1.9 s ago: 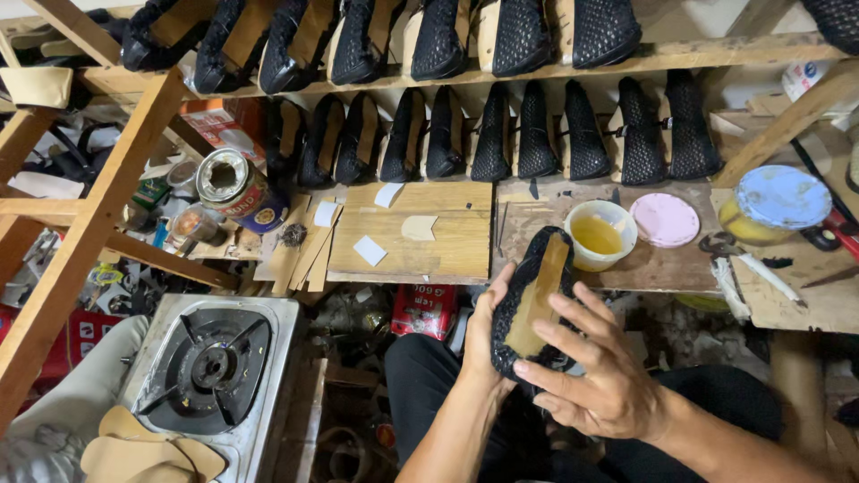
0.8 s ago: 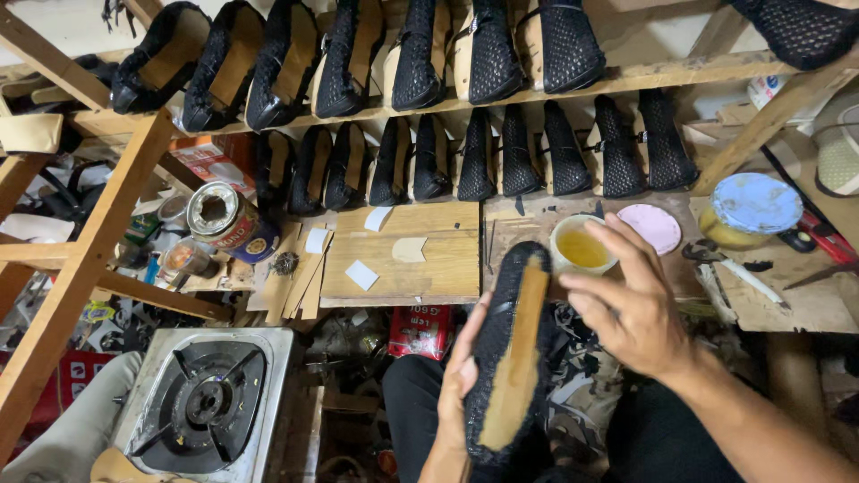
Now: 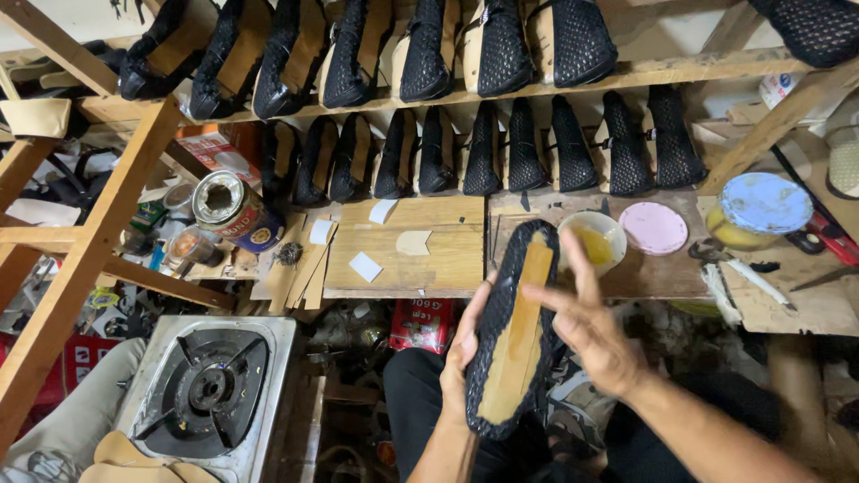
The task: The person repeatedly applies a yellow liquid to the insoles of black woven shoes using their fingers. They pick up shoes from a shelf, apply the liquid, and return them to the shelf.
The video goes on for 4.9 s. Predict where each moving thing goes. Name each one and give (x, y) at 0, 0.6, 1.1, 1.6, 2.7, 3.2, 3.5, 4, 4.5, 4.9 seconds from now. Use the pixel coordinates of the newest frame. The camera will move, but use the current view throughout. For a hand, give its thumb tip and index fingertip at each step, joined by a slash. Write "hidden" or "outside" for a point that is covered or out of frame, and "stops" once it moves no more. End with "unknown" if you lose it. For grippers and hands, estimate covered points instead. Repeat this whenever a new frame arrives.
black woven shoe on a wooden last: (513, 329) (503, 316) (517, 332) (509, 351) (669, 150) (675, 18) (661, 15) stops
black woven shoe on a wooden last: (813, 28) (813, 28) (813, 28) (813, 28) (813, 28) (813, 28) (813, 28) (813, 28) outside outside
left hand: (468, 338)/(490, 283) (465, 320)/(480, 272) (470, 342)/(497, 289) (448, 345)/(490, 301) (464, 222)/(457, 205) (462, 236)/(461, 228) (463, 242)/(461, 235) stops
right hand: (566, 323)/(530, 303) (525, 410)/(498, 373) (547, 353)/(535, 318) (580, 317)/(573, 277) (703, 257)/(753, 185) (674, 71)/(754, 31) (645, 63)/(724, 20) (656, 80)/(733, 28) (778, 5)/outside (747, 30)/outside

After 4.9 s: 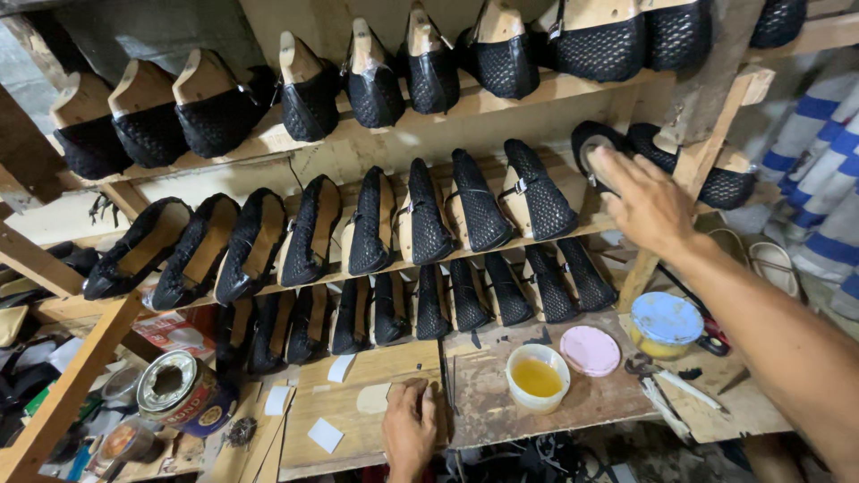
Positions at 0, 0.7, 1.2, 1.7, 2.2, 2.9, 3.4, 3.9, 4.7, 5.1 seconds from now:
black woven shoe on a wooden last: (612, 161) (566, 425) outside outside outside outside outside outside outside outside
left hand: (427, 388)/(425, 379) (552, 469)/(507, 389) (481, 466)/(497, 429) (472, 468)/(495, 437) outside/(496, 433) (452, 463)/(479, 436) outside/(477, 464) outside/(472, 450) (484, 475)/(500, 437) outside/(501, 445)
right hand: (602, 194)/(596, 142) (602, 476)/(600, 424) (493, 473)/(487, 408) outside outside/(515, 444) outside/(497, 457) (526, 413)/(534, 365) (537, 390)/(555, 381) outside (532, 477)/(515, 458)

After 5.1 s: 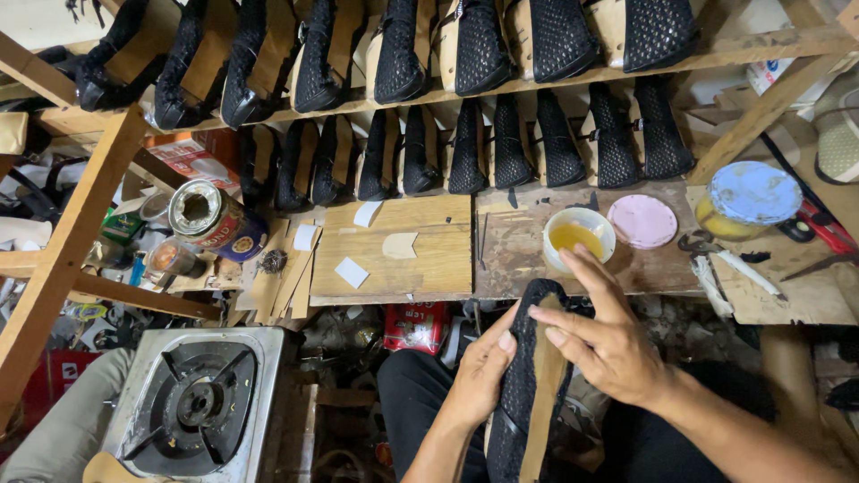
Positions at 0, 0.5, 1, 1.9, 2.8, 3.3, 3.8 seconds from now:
black woven shoe on a wooden last: (530, 384) (513, 376) (527, 382) (530, 384) (491, 355) (532, 353) (533, 353)
left hand: (510, 335)/(524, 303) (481, 331)/(494, 294) (506, 351)/(509, 302) (519, 367)/(516, 311) (462, 323)/(474, 289) (510, 318)/(515, 280) (510, 319)/(514, 279)
right hand: (553, 336)/(538, 317) (553, 272)/(569, 237) (563, 348)/(541, 315) (551, 335)/(539, 314) (569, 257)/(582, 257) (545, 350)/(527, 320) (555, 377)/(536, 356)

